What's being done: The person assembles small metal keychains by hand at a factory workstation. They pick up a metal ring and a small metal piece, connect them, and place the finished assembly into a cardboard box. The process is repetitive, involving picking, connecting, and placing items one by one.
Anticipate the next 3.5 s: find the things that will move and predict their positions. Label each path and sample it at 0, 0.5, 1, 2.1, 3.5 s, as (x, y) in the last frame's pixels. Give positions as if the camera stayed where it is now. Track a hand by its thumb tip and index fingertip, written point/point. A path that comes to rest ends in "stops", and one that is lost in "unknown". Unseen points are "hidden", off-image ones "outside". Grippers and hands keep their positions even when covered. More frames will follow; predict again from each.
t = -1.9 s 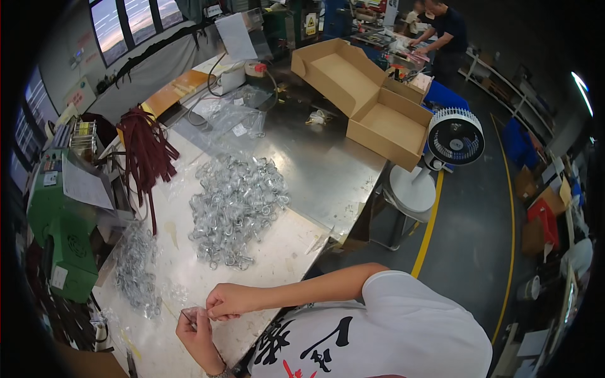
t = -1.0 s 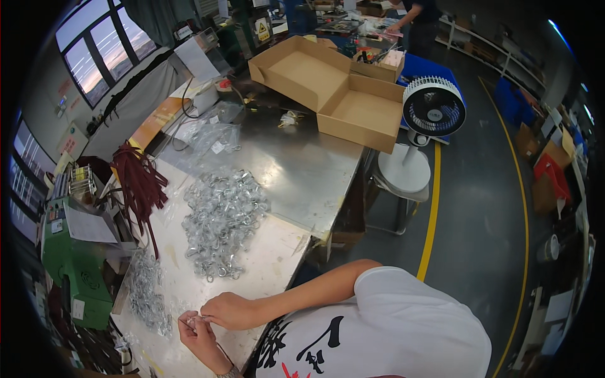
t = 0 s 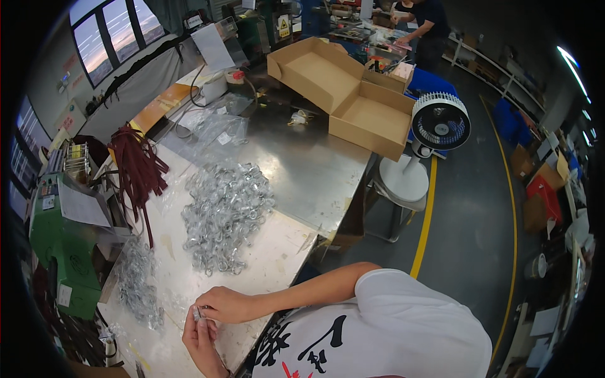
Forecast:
thin pointed metal tool: (198, 312) (190, 310) (153, 322) (172, 329) (141, 339)
silver keychain clasp: (198, 312) (196, 313) (198, 228) hidden hidden
silver keychain clasp: hidden hidden (162, 314) (173, 326) (161, 330)
left hand: (202, 319)/(196, 304) (191, 317)/(184, 305) (156, 322)/(155, 318) (170, 341)/(161, 329) (143, 333)/(144, 341)
right hand: (203, 311)/(205, 310) (201, 313)/(205, 315) (207, 243)/(194, 233) (214, 256)/(204, 246) (183, 311)/(180, 314)

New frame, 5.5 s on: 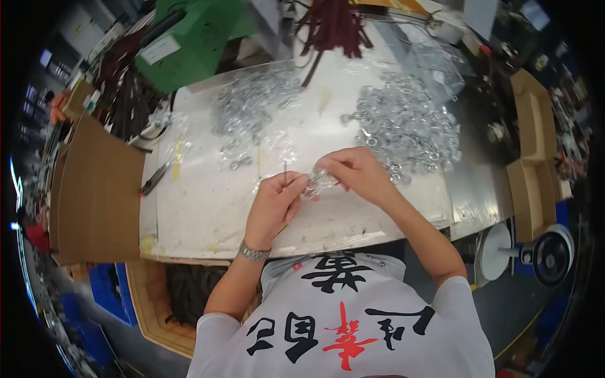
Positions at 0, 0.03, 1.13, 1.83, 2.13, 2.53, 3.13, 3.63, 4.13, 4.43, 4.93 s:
thin pointed metal tool: (285, 174) (287, 174) (299, 178) (298, 187) (289, 191) (277, 174) (275, 179) (257, 165) (242, 154) (234, 148) (240, 167)
silver keychain clasp: (319, 179) (315, 180) (323, 178) (317, 183) (304, 179) (299, 197) (289, 190) (299, 192) (295, 178) (390, 107) hidden
left hand: (302, 178)/(309, 186) (304, 179)/(311, 186) (317, 188)/(324, 185) (315, 189)/(313, 178) (310, 192)/(307, 171) (297, 182)/(296, 185) (293, 182)/(294, 182) (296, 200)/(304, 180) (293, 179)/(301, 166) (238, 148)/(240, 145) (237, 176)/(234, 166)
right hand: (321, 164)/(317, 172) (323, 164)/(319, 171) (332, 149)/(321, 153) (323, 174)/(311, 178) (313, 172)/(300, 179) (302, 191)/(299, 208) (301, 199)/(305, 200) (306, 196)/(304, 200) (310, 179)/(309, 187) (395, 129)/(393, 107) (324, 199)/(316, 187)

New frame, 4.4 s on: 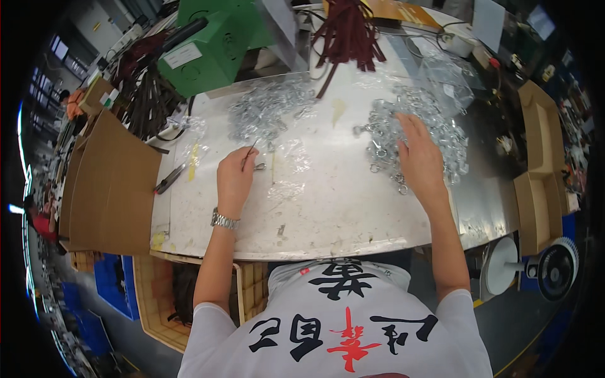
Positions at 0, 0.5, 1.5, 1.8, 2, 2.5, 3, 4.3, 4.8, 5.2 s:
thin pointed metal tool: (249, 154) (253, 173) (279, 176) (293, 184) (300, 187) (293, 186) (289, 181) (280, 172) (303, 187) (312, 183)
silver keychain clasp: (258, 167) (257, 170) (315, 188) (330, 193) (336, 201) (325, 202) (317, 194) (331, 201) (323, 200) (327, 196)
left hand: (253, 155)/(254, 152) (250, 181)/(247, 171) (292, 178)/(291, 193) (306, 187)/(307, 195) (316, 194)/(315, 202) (307, 190)/(310, 201) (305, 188)/(311, 194) (289, 175)/(295, 182) (319, 194)/(314, 199) (325, 190)/(330, 187)
right hand: (402, 141)/(400, 120) (332, 206)/(325, 194) (318, 191)/(319, 199) (328, 192)/(331, 200) (334, 196)/(336, 207) (321, 184)/(325, 191) (316, 166)/(313, 172) (319, 179)/(310, 202) (319, 206)/(320, 215) (334, 201)/(339, 208)

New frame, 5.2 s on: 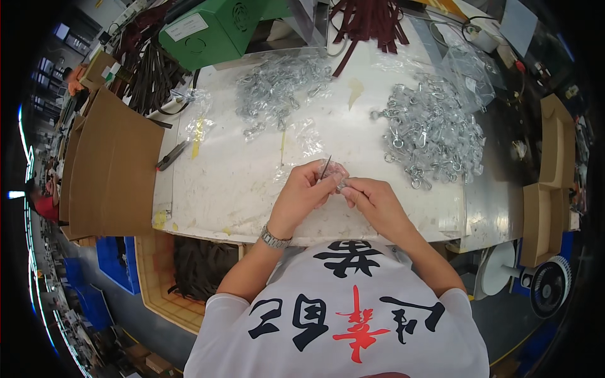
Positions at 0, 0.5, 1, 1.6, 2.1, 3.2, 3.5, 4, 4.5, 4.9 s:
thin pointed metal tool: (325, 168) (317, 151) hidden hidden (296, 158) (313, 165) (310, 160) (295, 141) (322, 164) (303, 148)
silver keychain clasp: (340, 184) (346, 186) (344, 175) (423, 111) hidden hidden hidden hidden hidden hidden
silver keychain clasp: hidden hidden hidden (251, 131) (314, 162) (331, 173) (330, 180) (348, 178) (349, 179) (354, 174)
left hand: (339, 177)/(344, 173) (315, 164)/(329, 153) (336, 184)/(347, 161) (248, 137)/(244, 132) (301, 167)/(300, 176) (319, 169)/(316, 182) (321, 167)/(320, 175) (310, 145)/(315, 154) (335, 169)/(333, 174) (313, 150)/(320, 164)
right hand: (347, 190)/(350, 197) (352, 187)/(347, 202) (351, 180)/(347, 189) (417, 138)/(419, 113) (344, 174)/(350, 141) (342, 182)/(338, 194) (341, 187)/(338, 198) (354, 184)/(348, 193) (353, 186)/(346, 190) (358, 175)/(348, 180)

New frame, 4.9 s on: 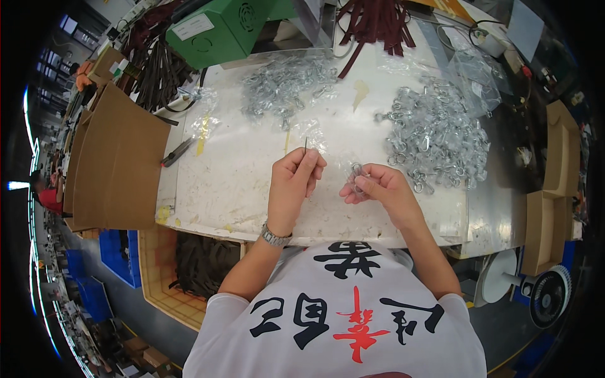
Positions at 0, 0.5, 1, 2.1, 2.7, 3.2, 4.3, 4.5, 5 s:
thin pointed metal tool: (305, 149) (342, 169) (328, 168) (331, 181) (329, 176) (292, 155) (289, 142) (256, 117) (277, 110)
silver keychain clasp: (355, 177) (355, 165) (342, 172) (346, 181) (347, 200) (346, 184) (405, 111) hidden hidden
left hand: (315, 151)/(322, 166) (349, 180)/(352, 164) (342, 178)/(345, 165) (346, 187)/(350, 188) (340, 184)/(338, 188) (310, 159)/(320, 154) (299, 147)/(305, 145) (264, 118)/(269, 119) (283, 104)/(282, 98)
right hand: (359, 178)/(349, 182) (359, 170)/(344, 169) (352, 162)/(333, 165) (356, 174)/(338, 177) (351, 189)/(342, 205) (352, 193)/(352, 192) (393, 151)/(400, 127) (413, 276)/(360, 238) outside

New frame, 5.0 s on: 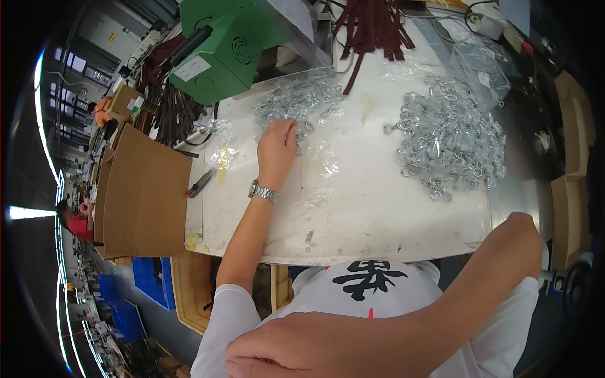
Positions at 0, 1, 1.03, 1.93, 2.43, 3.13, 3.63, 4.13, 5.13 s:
thin pointed metal tool: (288, 134) hidden hidden (333, 200) (329, 198) (338, 199) (318, 159) (358, 180) (356, 190)
silver keychain clasp: hidden (288, 129) (285, 129) (362, 203) (356, 207) (357, 209) (374, 188) (382, 189) (374, 194)
left hand: (293, 128)/(291, 122) (280, 138)/(283, 114) (277, 138)/(279, 114) (344, 201)/(347, 200) (339, 204)/(337, 216) (347, 199)/(344, 202) (342, 169)/(347, 172) (374, 190)/(379, 190) (370, 203)/(377, 201)
right hand: outside (346, 218)/(336, 223) (346, 217)/(337, 222) (364, 203)/(365, 203) (351, 221)/(361, 213) (355, 219)/(357, 223) (369, 192)/(362, 204) (389, 171)/(369, 174) (384, 186)/(364, 186)

